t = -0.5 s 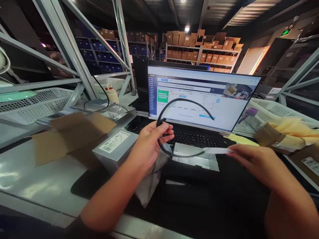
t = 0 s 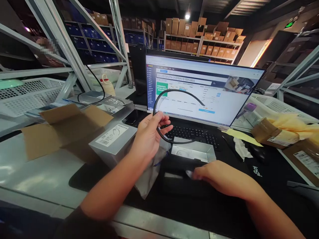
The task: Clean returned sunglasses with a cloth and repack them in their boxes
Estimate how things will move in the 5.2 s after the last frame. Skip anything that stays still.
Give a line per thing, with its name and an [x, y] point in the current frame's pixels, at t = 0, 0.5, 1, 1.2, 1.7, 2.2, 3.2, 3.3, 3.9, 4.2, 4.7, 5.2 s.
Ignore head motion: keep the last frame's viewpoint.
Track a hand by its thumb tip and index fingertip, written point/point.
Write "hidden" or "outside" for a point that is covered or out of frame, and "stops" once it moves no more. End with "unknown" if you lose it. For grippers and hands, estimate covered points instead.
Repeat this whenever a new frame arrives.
black wraparound sunglasses: [163, 116] [175, 122] [204, 132] [199, 131] [197, 142] [185, 142] [185, 132] [183, 133] [187, 136] [188, 137] [201, 141] [202, 143]
light grey cleaning cloth: [242, 149] [242, 149] [242, 149] [242, 149] [242, 149] [242, 149] [254, 140] [260, 136] [199, 150] [196, 153] [193, 153] [195, 154]
translucent white protective sleeve: [190, 174] [201, 174] [212, 173] stops
left hand: [165, 110]/[164, 118] [173, 120]/[171, 125] [199, 148]/[196, 145] [187, 145]/[186, 120] [181, 145]/[190, 133] [184, 144]/[187, 134] [181, 138]/[184, 125] [180, 139]/[185, 126] [180, 142]/[190, 123] [186, 144]/[192, 126] [197, 152]/[200, 128] [199, 155]/[206, 137]
right hand: [204, 176]/[194, 182] [210, 166]/[200, 160] [230, 135]/[223, 130] [227, 135]/[220, 132] [219, 141]/[212, 139] [276, 132]/[273, 132] [259, 135]/[263, 138] [265, 131]/[265, 136] [212, 138]/[208, 150] [198, 155]/[206, 150] [200, 152]/[212, 163] [202, 148]/[218, 162]

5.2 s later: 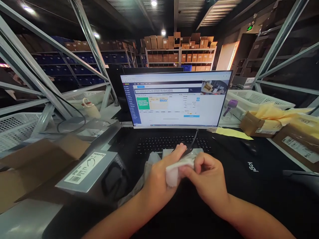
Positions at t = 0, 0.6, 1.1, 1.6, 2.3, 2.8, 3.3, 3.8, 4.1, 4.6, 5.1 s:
black wraparound sunglasses: [184, 156] [184, 153] [183, 152] [174, 154] [175, 165] [175, 165] [178, 165] [177, 168] [176, 167] [181, 165] [179, 170]
light grey cleaning cloth: [178, 170] [184, 166] [184, 166] [213, 132] [186, 157] [180, 171] [181, 167] [174, 173] [171, 173] [178, 172] [176, 180]
left hand: [183, 169]/[186, 149] [179, 171]/[180, 148] [178, 171]/[180, 148] [169, 163]/[177, 142] [162, 169]/[181, 150] [163, 165]/[174, 155] [173, 176]/[171, 144] [174, 189]/[174, 150] [172, 190]/[172, 149] [170, 187]/[171, 152] [179, 190]/[186, 167]
right hand: [182, 163]/[202, 174] [185, 162]/[210, 166] [184, 164]/[208, 163] [227, 129]/[238, 138] [192, 161]/[208, 165] [188, 173]/[203, 167] [202, 157]/[214, 153] [201, 161]/[214, 155] [200, 161]/[213, 155] [210, 159]/[219, 151] [191, 174]/[206, 170]

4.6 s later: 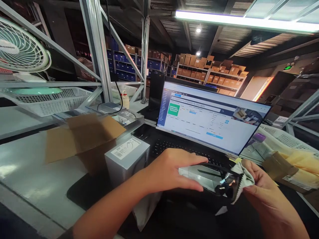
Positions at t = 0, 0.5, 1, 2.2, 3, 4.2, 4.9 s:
black wraparound sunglasses: [212, 179] [207, 182] [210, 184] [211, 186] [212, 185] [203, 161] [204, 156]
light grey cleaning cloth: [242, 179] [220, 188] [238, 191] [227, 192] [226, 201] [219, 170] [204, 174]
left hand: [204, 194]/[211, 162] [206, 202]/[219, 181] [199, 192]/[215, 167] [203, 183]/[213, 175] [203, 184]/[216, 180] [196, 170]/[202, 158] [197, 173]/[201, 149]
right hand: [243, 184]/[251, 180] [220, 191]/[236, 194] [242, 198]/[255, 197] [220, 191]/[243, 199] [219, 205]/[244, 206] [221, 163]/[235, 182] [201, 168]/[220, 186]

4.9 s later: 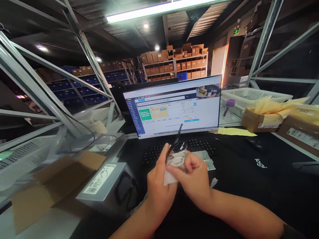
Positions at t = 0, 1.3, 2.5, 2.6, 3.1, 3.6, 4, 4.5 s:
black wraparound sunglasses: [173, 150] [173, 151] [171, 148] [174, 151] [177, 152] [168, 154] [177, 165] [180, 168]
light grey cleaning cloth: [174, 167] [177, 163] [176, 161] [183, 152] [188, 150] [215, 130] [198, 168] [193, 176]
left hand: [174, 167]/[166, 145] [174, 169]/[168, 147] [169, 161]/[169, 142] [170, 164]/[174, 145] [171, 165]/[177, 146] [159, 162]/[167, 146] [167, 165]/[170, 154] [172, 167]/[176, 160]
right hand: [169, 164]/[192, 170] [174, 161]/[198, 170] [175, 153]/[197, 158] [183, 147]/[201, 152] [185, 144]/[202, 150] [210, 134]/[237, 144] [195, 168]/[211, 158] [188, 173]/[207, 167]

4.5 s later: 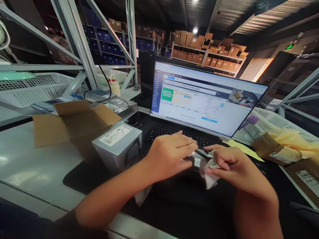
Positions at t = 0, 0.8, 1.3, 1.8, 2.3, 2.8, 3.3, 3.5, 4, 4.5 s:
black wraparound sunglasses: [198, 158] [196, 157] [203, 161] [200, 160] [199, 159] [214, 137] [210, 150] [218, 156] [199, 140] [204, 150]
light grey cleaning cloth: [210, 171] [212, 175] [227, 186] [199, 173] [206, 177] [215, 158] [211, 167] [232, 153] [195, 154] [212, 146]
left hand: [191, 154]/[198, 150] [188, 152]/[197, 147] [186, 151]/[195, 143] [194, 157]/[198, 156] [193, 156]/[197, 153] [186, 154]/[196, 131] [200, 169]/[210, 158] [193, 170]/[210, 170] [192, 149]/[191, 151] [194, 155]/[197, 151]
right hand: [204, 166]/[229, 170] [203, 168]/[232, 173] [222, 179]/[253, 182] [197, 163]/[215, 177] [201, 166]/[226, 177] [218, 153]/[236, 164] [210, 154]/[233, 168] [233, 141]/[246, 152] [194, 149]/[209, 159] [213, 143]/[226, 152]

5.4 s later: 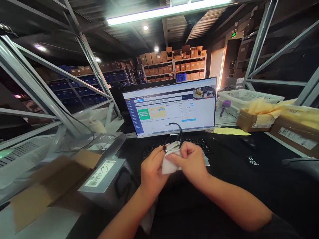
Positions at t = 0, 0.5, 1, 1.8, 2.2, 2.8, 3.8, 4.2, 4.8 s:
black wraparound sunglasses: [173, 146] [173, 149] [176, 168] [178, 166] [178, 165] [177, 174] [175, 176] [176, 175] [175, 169]
light grey cleaning cloth: [171, 159] [190, 149] [189, 168] [185, 176] [183, 180] [186, 186] [198, 152] [193, 162] [184, 181]
left hand: [172, 158]/[172, 153] [165, 158]/[167, 159] [172, 171]/[174, 172] [177, 173]/[175, 175] [180, 174]/[177, 178] [173, 174]/[171, 181] [165, 171]/[157, 178] [169, 173]/[165, 178] [173, 172]/[170, 177]
right hand: [167, 156]/[187, 159] [185, 145]/[200, 141] [187, 164]/[197, 164] [184, 172]/[198, 165] [181, 172]/[194, 166] [181, 180]/[198, 170] [200, 150]/[215, 145] [193, 164]/[208, 156] [180, 174]/[197, 167]

